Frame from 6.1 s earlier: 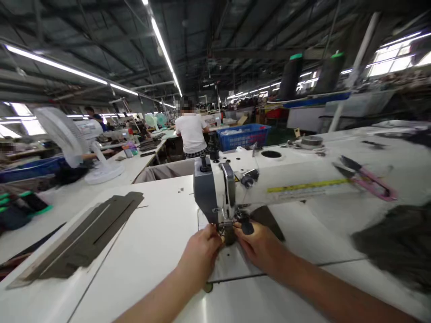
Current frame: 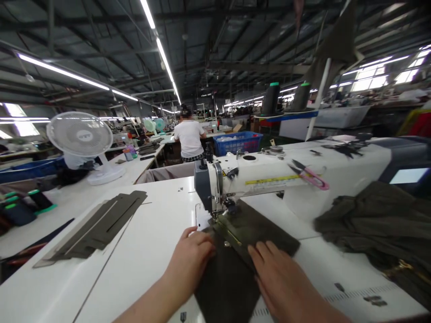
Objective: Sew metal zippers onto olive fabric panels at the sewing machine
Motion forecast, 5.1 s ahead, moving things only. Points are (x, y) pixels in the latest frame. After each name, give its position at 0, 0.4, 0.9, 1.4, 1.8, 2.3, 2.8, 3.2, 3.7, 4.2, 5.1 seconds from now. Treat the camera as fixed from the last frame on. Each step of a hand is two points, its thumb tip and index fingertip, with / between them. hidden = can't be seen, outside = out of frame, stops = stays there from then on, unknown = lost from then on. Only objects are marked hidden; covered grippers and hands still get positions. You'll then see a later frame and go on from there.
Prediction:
olive fabric panel with metal zipper: (238, 247) (225, 265) (225, 268) (225, 276) (227, 264) (242, 255) (248, 257) (247, 263) (250, 258) (244, 275) (245, 269)
left hand: (212, 249)/(217, 253) (215, 250)/(225, 248) (214, 251)/(225, 244) (223, 254)/(227, 254) (221, 241)/(224, 236) (220, 221)/(219, 226) (217, 265)/(224, 273) (218, 248)/(226, 238) (222, 259)/(227, 239) (221, 261)/(223, 239) (219, 260)/(224, 235)
right hand: (261, 262)/(250, 248) (240, 276)/(244, 293) (246, 276)/(251, 296) (240, 261)/(237, 271) (240, 242)/(239, 248) (180, 309)/(191, 278) unknown

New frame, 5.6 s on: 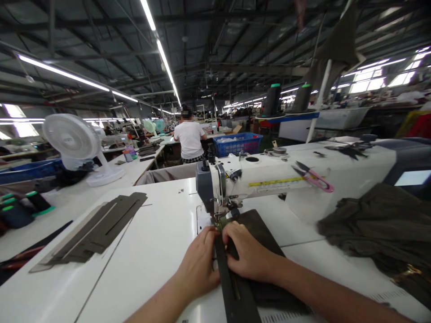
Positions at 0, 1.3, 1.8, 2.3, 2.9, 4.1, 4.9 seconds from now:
olive fabric panel with metal zipper: (251, 269) (249, 271) (251, 258) (250, 253) (251, 256) (245, 237) (241, 229)
left hand: (221, 263)/(224, 240) (214, 263)/(228, 249) (218, 262)/(229, 251) (217, 260)/(228, 252) (217, 258)/(228, 252) (216, 244)/(226, 242) (215, 244)/(223, 236)
right hand: (234, 254)/(228, 248) (231, 250)/(227, 254) (236, 264)/(225, 244) (247, 301)/(230, 274) (245, 292)/(231, 284) (234, 262)/(225, 258) (227, 260)/(222, 247)

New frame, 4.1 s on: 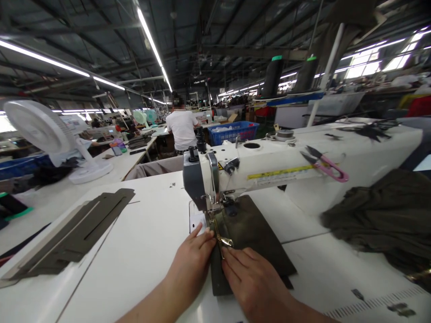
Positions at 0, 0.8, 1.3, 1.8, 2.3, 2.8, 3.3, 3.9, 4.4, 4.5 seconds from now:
olive fabric panel with metal zipper: (242, 237) (238, 227) (234, 231) (236, 233) (238, 224) (238, 218) (237, 224) (238, 214) stops
left hand: (210, 247)/(221, 243) (209, 246)/(218, 236) (202, 247)/(213, 239) (205, 244)/(219, 233) (210, 249)/(219, 243) (207, 243)/(218, 234) (213, 243)/(216, 245) (210, 232)/(212, 234) (211, 237)/(215, 239) (212, 233)/(215, 236)
right hand: (230, 268)/(220, 262) (222, 266)/(216, 250) (222, 220)/(220, 222) unknown

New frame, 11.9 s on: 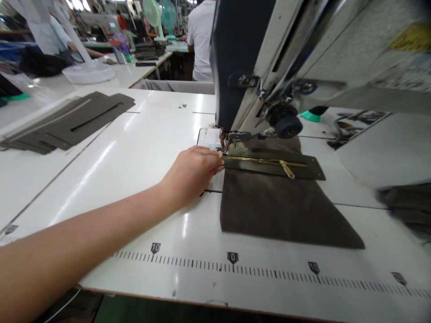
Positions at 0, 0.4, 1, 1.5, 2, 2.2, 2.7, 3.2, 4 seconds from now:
olive fabric panel with metal zipper: (271, 188) (272, 182) (271, 184) (278, 179) (278, 180) (279, 178) (275, 175) (276, 175) (284, 192)
left hand: (222, 162)/(224, 167) (223, 162)/(225, 168) (218, 165)/(222, 163) (217, 159)/(220, 167) (220, 158)/(223, 164) (221, 156)/(224, 162) (220, 154)/(222, 160) (222, 152)/(223, 159) (216, 174)/(218, 153)

